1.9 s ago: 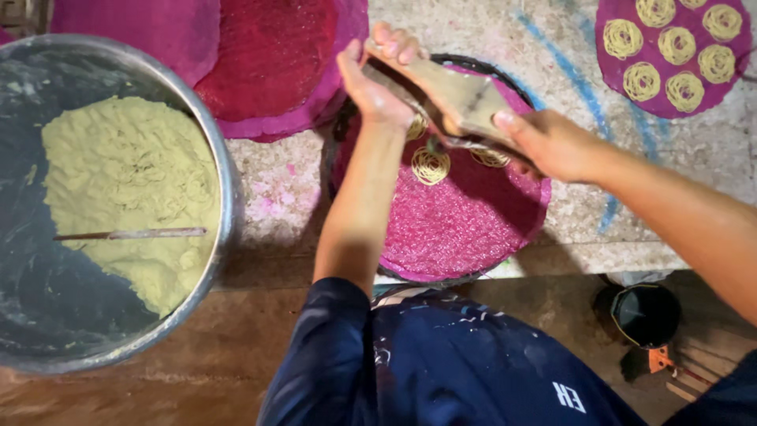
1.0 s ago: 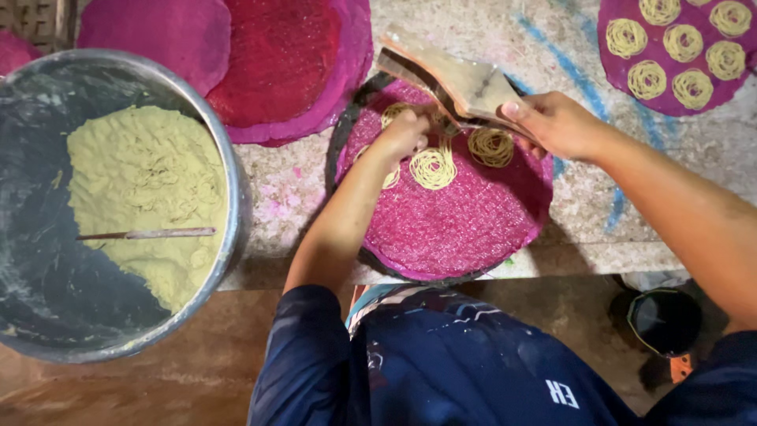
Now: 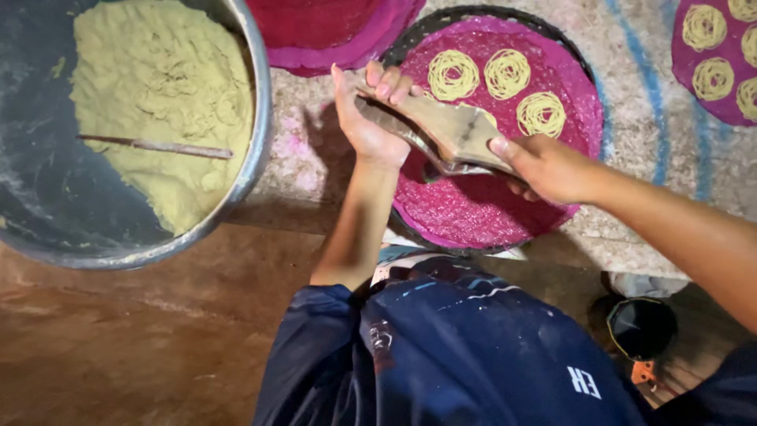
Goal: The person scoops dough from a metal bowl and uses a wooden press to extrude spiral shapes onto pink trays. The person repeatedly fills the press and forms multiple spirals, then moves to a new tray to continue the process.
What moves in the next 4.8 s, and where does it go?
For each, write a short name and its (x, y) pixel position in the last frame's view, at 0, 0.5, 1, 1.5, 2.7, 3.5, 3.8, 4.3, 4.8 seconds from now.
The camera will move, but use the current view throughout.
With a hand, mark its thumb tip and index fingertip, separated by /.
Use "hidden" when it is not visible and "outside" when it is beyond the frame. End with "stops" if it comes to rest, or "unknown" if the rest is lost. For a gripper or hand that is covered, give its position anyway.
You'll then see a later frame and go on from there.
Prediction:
wooden dough press: (447, 134) (430, 140) (447, 142) (457, 106) (628, 123) (307, 399) (101, 286) (52, 218) (69, 231)
left hand: (331, 75)/(370, 90) (310, 82)/(348, 98) (327, 82)/(363, 97) (370, 77)/(417, 86) (269, 161)/(208, 104) (273, 344)/(271, 320) (68, 358)/(108, 307) (100, 227)/(61, 226) (123, 235)/(92, 233)
right hand: (499, 145)/(512, 182) (486, 148)/(491, 178) (497, 148)/(517, 188) (513, 123)/(510, 148) (607, 214)/(591, 191) (375, 417)/(386, 372) (176, 149)/(162, 178) (195, 106)/(164, 47) (196, 161)/(153, 113)

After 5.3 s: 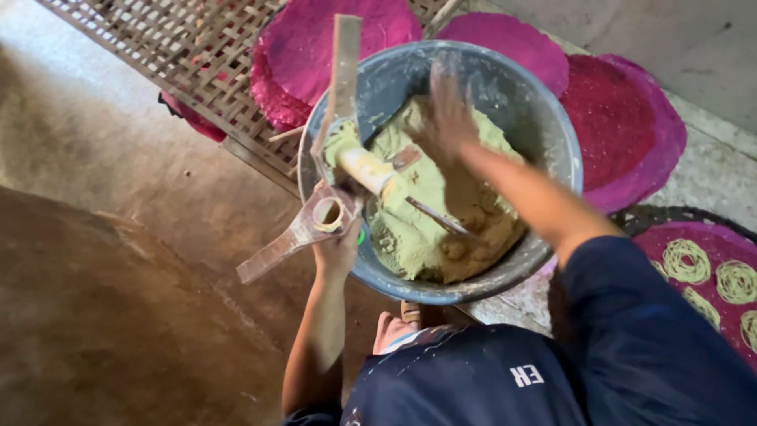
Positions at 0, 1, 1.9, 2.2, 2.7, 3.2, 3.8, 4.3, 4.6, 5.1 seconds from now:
wooden dough press: (337, 183) (344, 174) (429, 235) (428, 230) (408, 225) (429, 227) (399, 178) (381, 162) (373, 136) (687, 351)
thin dough spatula: (435, 217) (436, 253) (530, 271) (548, 268) (567, 235) (558, 231) (440, 211) (447, 215) (460, 242) (381, 191)
left hand: (359, 211)/(345, 198) (363, 199)/(336, 172) (442, 266)/(426, 216) (442, 254)/(430, 208) (428, 258)/(408, 214) (439, 253)/(428, 207) (421, 211)/(400, 164) (395, 169)/(369, 142) (394, 189)/(391, 157) (594, 362)/(606, 325)
right hand: (403, 118)/(438, 60) (471, 257)/(453, 245) (486, 283)/(483, 272) (508, 274)/(507, 267) (566, 245)/(549, 248) (546, 262)/(543, 253) (475, 255)/(454, 217) (468, 242)/(451, 216) (475, 254)/(463, 211) outside

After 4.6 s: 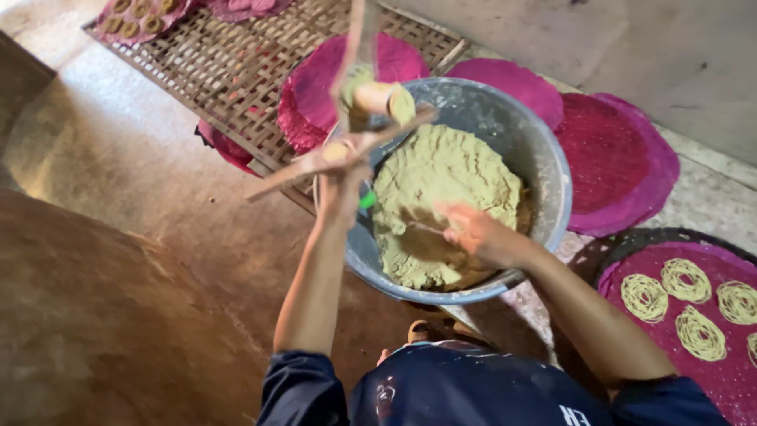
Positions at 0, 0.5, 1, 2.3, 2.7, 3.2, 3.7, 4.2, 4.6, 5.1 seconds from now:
wooden dough press: (352, 124) (595, 275) (607, 287) (589, 252) (600, 252) (609, 251) (611, 253) (643, 301) (623, 308) (638, 307)
thin dough spatula: (435, 230) (358, 182) stops
left hand: (370, 170)/(368, 144) (533, 305)/(544, 273) (599, 326)/(632, 300) (524, 175)/(540, 182) (539, 175)/(556, 183) (550, 175)/(570, 179) (532, 271)/(535, 245) (577, 197)/(626, 214) (568, 217)/(589, 235) (570, 215)/(593, 235)
right hand: (442, 229)/(432, 193) (706, 280)/(707, 191) (679, 327)/(673, 268) (628, 289)/(621, 327) (645, 287)/(644, 336) (658, 290)/(651, 330) (660, 291)/(635, 320) (693, 345)/(659, 387) (671, 341)/(655, 388) (684, 341)/(680, 395)

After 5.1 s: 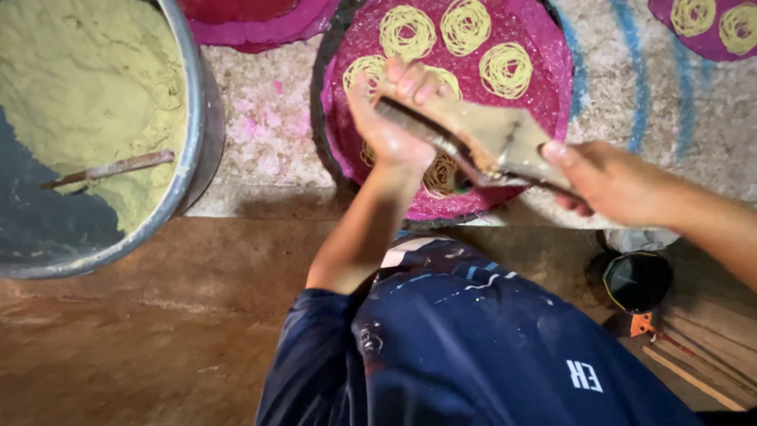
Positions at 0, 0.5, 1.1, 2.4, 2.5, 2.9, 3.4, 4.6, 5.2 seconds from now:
wooden dough press: (483, 142) (494, 134) (489, 99) (544, 96) (545, 79) (554, 78) (563, 59) (738, 166) (675, 145)
left hand: (350, 72)/(391, 84) (369, 64)/(403, 77) (439, 153)/(445, 119) (450, 2)/(455, 37) outside/(459, 17) outside/(471, 20) (491, 54)/(514, 78) (491, 128)/(512, 105) (507, 175)/(531, 129)
right hand: (542, 146)/(557, 197) (555, 142)/(566, 185) (558, 119)/(556, 158) (599, 105)/(597, 145) (601, 92)/(594, 125) (614, 97)/(611, 127) (631, 92)/(611, 105) (733, 240)/(654, 227) (638, 237)/(619, 218)

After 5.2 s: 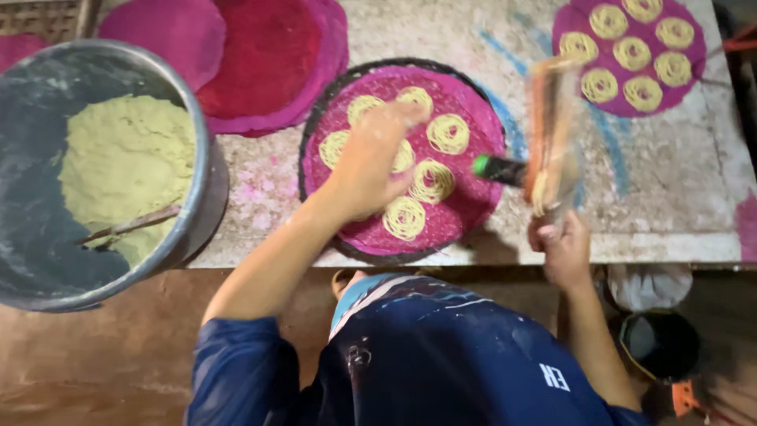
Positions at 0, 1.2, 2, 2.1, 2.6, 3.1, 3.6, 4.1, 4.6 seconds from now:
wooden dough press: (546, 148) (11, 241) outside outside outside (66, 234) (50, 234) (41, 231) (27, 236)
thin dough spatula: (128, 225) (128, 225) (172, 221) (182, 226) (114, 220) (42, 215) (17, 214) (13, 210) (45, 211)
left hand: (406, 167)/(412, 131) (39, 280)/(69, 256) (11, 278)/outside (14, 277)/outside (51, 266)/outside (95, 249)/(56, 218) (70, 257)/(62, 222) (72, 251)/(29, 222) (52, 244)/(20, 223)
right hand: (539, 223)/(533, 219) (34, 148)/outside (182, 239)/(190, 234) (191, 243)/(198, 237) (137, 204)/(152, 202) (66, 245)/(61, 238) (40, 230)/(44, 228) (46, 230)/(45, 219) (67, 223)/(61, 218)

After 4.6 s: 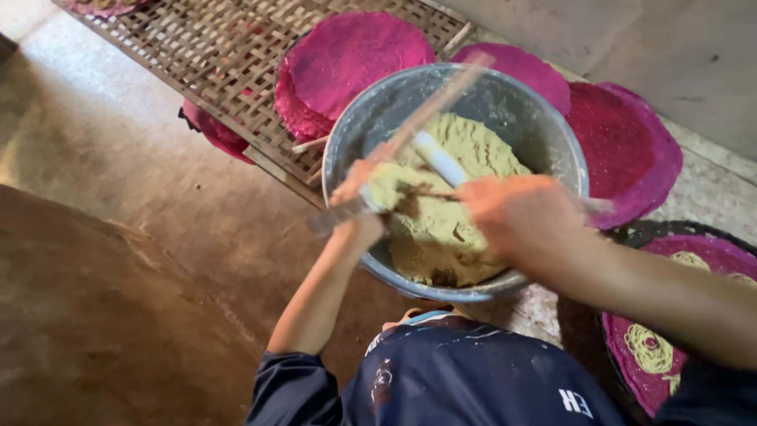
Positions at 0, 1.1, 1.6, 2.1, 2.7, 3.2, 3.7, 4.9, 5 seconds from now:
wooden dough press: (388, 172) (347, 98) (586, 251) (604, 296) outside outside (706, 310) (744, 410) (729, 422)
thin dough spatula: (509, 200) (440, 220) (397, 196) stops
round black tray with pink liner: (692, 325) (692, 325) (692, 325) (692, 325) (580, 274) (583, 274) (607, 263) (585, 274) (580, 279)
left hand: (393, 188)/(396, 161) (364, 145)/(359, 121) (513, 279)/(527, 246) (590, 335)/(616, 311) (518, 306)/(489, 255) (535, 186)/(547, 175) (593, 211)/(569, 171) (512, 238)/(516, 218) (517, 242)/(517, 223)
right hand: (487, 209)/(478, 200) (459, 233)/(441, 204) (711, 237)/(725, 155) (643, 334)/(661, 273) outside/(749, 358) outside/(714, 360) outside/(687, 349) outside outside

